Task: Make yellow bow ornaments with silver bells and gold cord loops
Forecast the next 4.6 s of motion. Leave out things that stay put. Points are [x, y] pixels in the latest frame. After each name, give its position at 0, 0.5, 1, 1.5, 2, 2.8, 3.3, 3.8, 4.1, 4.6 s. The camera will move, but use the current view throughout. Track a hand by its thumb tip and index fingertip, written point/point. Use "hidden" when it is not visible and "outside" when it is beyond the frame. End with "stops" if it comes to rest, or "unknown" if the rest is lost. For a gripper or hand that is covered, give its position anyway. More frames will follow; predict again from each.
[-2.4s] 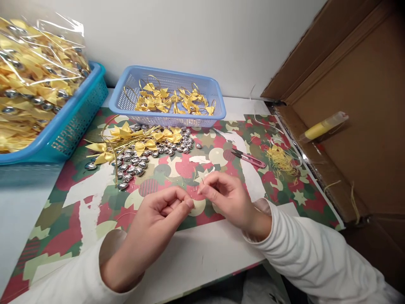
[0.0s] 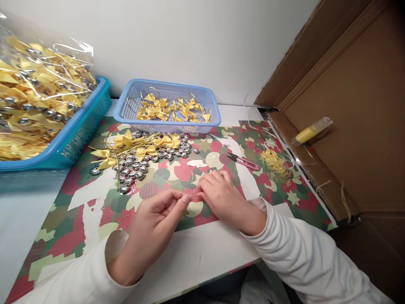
sewing needle: [195, 193] [194, 194] [191, 198] stops
right hand: [198, 190]/[201, 196] [198, 193]/[193, 200] [195, 200]/[189, 204] [194, 199]/[189, 204] [194, 199]/[189, 204] [194, 199]/[189, 204] [193, 198]/[189, 201] [190, 199]/[193, 206] stops

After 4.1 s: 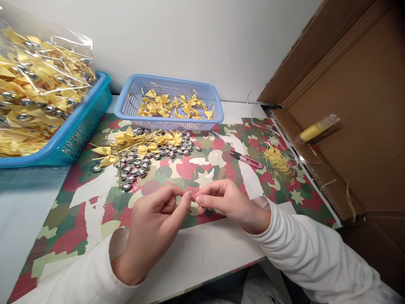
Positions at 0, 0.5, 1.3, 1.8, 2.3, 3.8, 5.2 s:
left hand: [189, 195]/[188, 206] [188, 195]/[187, 207] [190, 195]/[190, 203] [191, 199]/[191, 201] [194, 198]/[194, 207] [199, 198]/[196, 204] [190, 195]/[184, 213]
right hand: [193, 199]/[192, 204] [193, 200]/[194, 205] [194, 200]/[194, 205] [196, 201]/[197, 205] [199, 195]/[198, 193] [200, 188]/[200, 198] [191, 207]/[194, 203]

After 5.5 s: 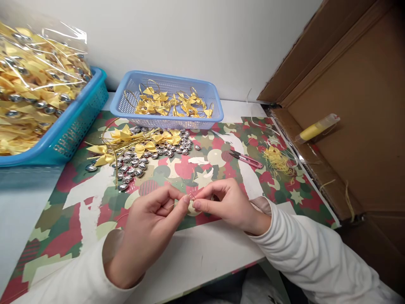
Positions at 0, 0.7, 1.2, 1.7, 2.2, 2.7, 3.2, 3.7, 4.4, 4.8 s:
pink thread snips: [245, 159] [245, 159] [245, 159] [245, 159] [245, 159] [245, 159] [242, 158] [242, 160] [194, 191] [192, 189]
thin yellow thread: [190, 197] [190, 197] [190, 197] [190, 196] [190, 196] [190, 196] [190, 191] stops
left hand: [189, 196]/[184, 212] [189, 196]/[184, 212] [189, 196]/[182, 213] [189, 196]/[183, 214] [189, 196]/[183, 214] [189, 196]/[182, 212] [190, 193]/[182, 208] [186, 186]/[185, 200] [186, 186]/[188, 199] [189, 188]/[189, 201]
right hand: [191, 208]/[192, 205] [191, 208]/[193, 205] [189, 207]/[193, 205] [189, 207]/[193, 205] [190, 207]/[193, 205] [190, 200]/[194, 202] [231, 162]/[238, 155] [242, 162]/[247, 165] [204, 185]/[201, 193] [203, 184]/[199, 193]

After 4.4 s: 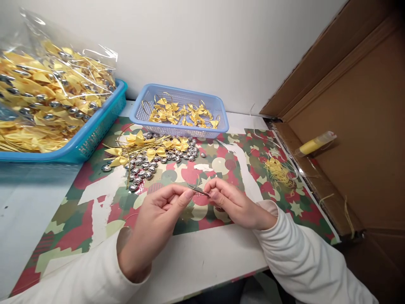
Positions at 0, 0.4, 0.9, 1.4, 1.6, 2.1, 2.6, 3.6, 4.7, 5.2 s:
pink thread snips: [204, 193] [204, 191] [226, 162] [224, 169] stops
sewing needle: hidden hidden hidden hidden hidden hidden [206, 193] [199, 199] stops
left hand: [195, 190]/[194, 203] [197, 191]/[195, 204] [197, 191]/[194, 205] [196, 191]/[192, 204] [196, 190]/[191, 203] [194, 189]/[190, 202] [197, 191]/[193, 204] [200, 194]/[198, 206] [199, 198]/[196, 209] [199, 198]/[195, 211]
right hand: [210, 190]/[206, 198] [209, 189]/[204, 198] [226, 165]/[225, 164] [200, 196]/[206, 190] [201, 194]/[207, 196] [203, 197]/[208, 198] [207, 190]/[208, 197] [199, 201]/[196, 208] [200, 202]/[195, 203] [200, 202]/[195, 204]

